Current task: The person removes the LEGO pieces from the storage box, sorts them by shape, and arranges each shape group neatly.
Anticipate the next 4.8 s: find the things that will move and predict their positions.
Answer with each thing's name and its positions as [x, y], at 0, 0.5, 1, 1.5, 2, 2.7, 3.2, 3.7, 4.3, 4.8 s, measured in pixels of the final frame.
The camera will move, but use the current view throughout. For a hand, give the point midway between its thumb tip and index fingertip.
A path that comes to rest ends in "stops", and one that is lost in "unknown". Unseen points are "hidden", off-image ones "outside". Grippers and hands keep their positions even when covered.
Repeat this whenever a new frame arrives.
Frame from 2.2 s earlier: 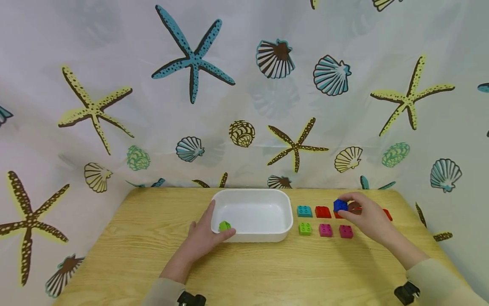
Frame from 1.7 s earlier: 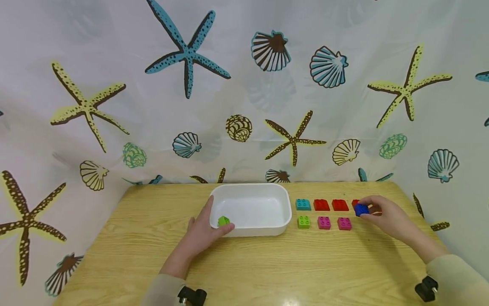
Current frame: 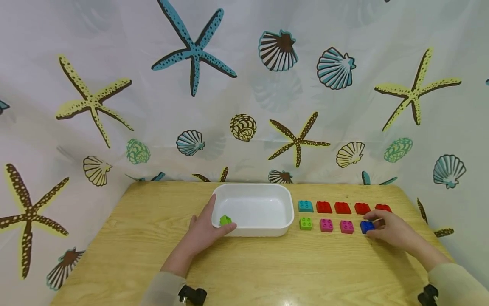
right hand: [340, 218] [335, 202] [300, 191] [263, 191] [239, 196] [220, 209] [214, 213] stops

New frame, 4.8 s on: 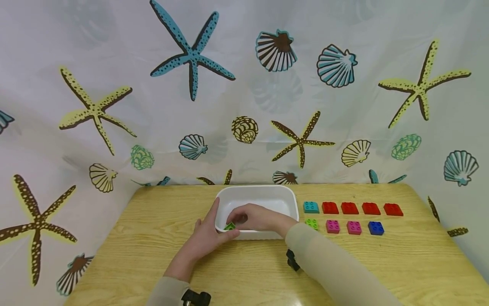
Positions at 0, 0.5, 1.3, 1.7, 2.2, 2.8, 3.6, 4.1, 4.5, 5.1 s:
lime green square LEGO brick: [230, 227] [230, 227] [237, 220] [241, 211] [253, 209] [294, 197] [367, 208] [394, 219] [403, 224] [399, 228]
right hand: [219, 219] [223, 219] [224, 210] [229, 205] [239, 204] [275, 191] [337, 202] [361, 211] [369, 216] [368, 219]

